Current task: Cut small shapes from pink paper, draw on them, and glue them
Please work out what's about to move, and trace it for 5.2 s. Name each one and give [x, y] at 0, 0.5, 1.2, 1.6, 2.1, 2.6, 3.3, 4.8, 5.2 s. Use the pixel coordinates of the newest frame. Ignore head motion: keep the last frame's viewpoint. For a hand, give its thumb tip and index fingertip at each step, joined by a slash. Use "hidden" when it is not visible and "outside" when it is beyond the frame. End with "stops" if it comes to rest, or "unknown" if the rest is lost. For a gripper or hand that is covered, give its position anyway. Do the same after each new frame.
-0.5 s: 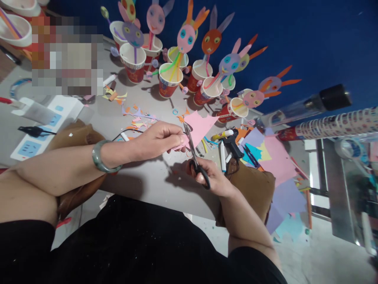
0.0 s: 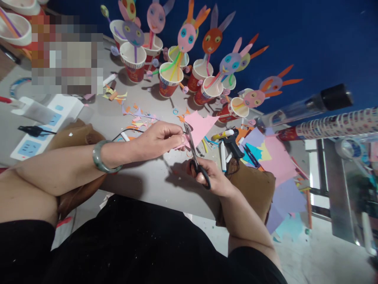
black-handled scissors: [195, 157] [195, 157] [195, 157] [195, 155] [209, 147] [195, 154] [205, 147] [195, 157] [199, 152]
small pink paper piece: [184, 142] [184, 142] [184, 140] [182, 137] [184, 147] [181, 161] [190, 152] [181, 133] [185, 160]
left hand: [186, 140]/[179, 151] [185, 140]/[180, 151] [187, 137]/[179, 148] [186, 136]/[185, 146] [188, 144]/[180, 152] [186, 165]/[184, 169] [196, 167]/[193, 159] [188, 144]/[182, 143] [182, 170]/[182, 168]
right hand: [196, 177]/[196, 177] [196, 178]/[197, 177] [196, 175]/[198, 176] [196, 174]/[198, 176] [204, 160]/[199, 168] [183, 165]/[194, 167] [192, 155]/[199, 161] [193, 177]/[190, 172] [184, 163]/[191, 162]

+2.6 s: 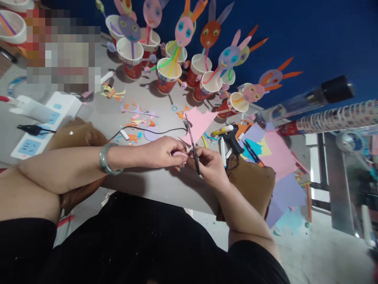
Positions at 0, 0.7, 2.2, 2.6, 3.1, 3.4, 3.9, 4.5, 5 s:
black-handled scissors: [194, 150] [205, 142] [194, 152] [198, 148] [204, 144] [209, 141] [190, 152] stops
small pink paper piece: [180, 157] [190, 148] [179, 128] [185, 156] [189, 153] [193, 145] [189, 129] stops
left hand: [185, 161]/[183, 165] [195, 163]/[192, 155] [187, 139]/[180, 138] [182, 166]/[182, 164] [190, 162]/[182, 158] [192, 149]/[185, 152] [191, 136]/[184, 139] stops
right hand: [183, 161]/[193, 163] [191, 150]/[199, 157] [193, 172]/[189, 168] [183, 159]/[191, 158] [185, 155]/[195, 158] [192, 153]/[196, 156] [182, 174]/[183, 164] [180, 170]/[183, 165] [182, 170]/[183, 166]

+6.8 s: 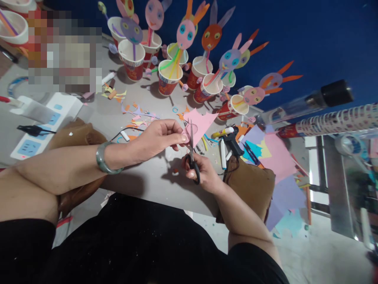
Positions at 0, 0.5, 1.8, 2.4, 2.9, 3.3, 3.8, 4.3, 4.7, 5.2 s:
small pink paper piece: [190, 133] [189, 132] [188, 134] [187, 134] [186, 137] stops

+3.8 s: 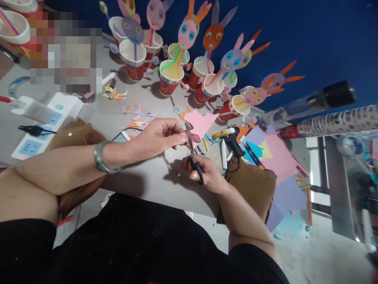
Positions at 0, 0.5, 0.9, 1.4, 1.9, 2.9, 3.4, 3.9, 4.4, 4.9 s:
black-handled scissors: [193, 155] [193, 155] [193, 155] [193, 155] [194, 155] [194, 155] [193, 154] [200, 154] [196, 152] [209, 150]
small pink paper piece: [186, 138] [186, 138] [185, 137] [185, 139] [185, 138] [183, 135] [182, 136] [186, 133] [188, 147] [189, 145]
left hand: [188, 137]/[182, 141] [188, 139]/[180, 142] [187, 137]/[182, 141] [187, 140]/[180, 143] [185, 138]/[180, 142] [185, 138]/[179, 141] [187, 138]/[181, 139] [189, 134]/[183, 138] [190, 152]/[188, 153] [190, 147]/[183, 149]
right hand: [188, 176]/[193, 172] [189, 176]/[192, 172] [191, 176]/[193, 172] [190, 177]/[193, 172] [190, 177]/[195, 172] [190, 176]/[196, 172] [190, 177]/[196, 173] [192, 175]/[195, 169] [194, 157]/[197, 160] [196, 153]/[202, 157]

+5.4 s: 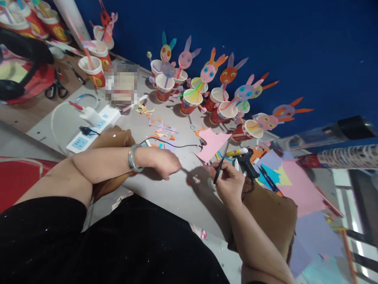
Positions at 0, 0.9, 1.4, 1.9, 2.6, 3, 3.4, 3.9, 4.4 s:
black-handled scissors: [221, 163] [222, 162] [228, 161] [227, 162] [218, 164] [215, 164] [218, 165] [204, 167] [205, 166]
small pink paper piece: hidden hidden hidden hidden [200, 169] [202, 169] [206, 152] stops
left hand: [167, 178]/[164, 176] [177, 163]/[175, 167] [181, 163]/[176, 167] unknown
right hand: [206, 166]/[212, 172] [205, 165]/[213, 170] [211, 161]/[219, 167] [208, 162]/[218, 168] [200, 168]/[208, 172] [197, 169]/[205, 174] [207, 172]/[206, 171] [199, 183]/[195, 178] [199, 181]/[197, 180]

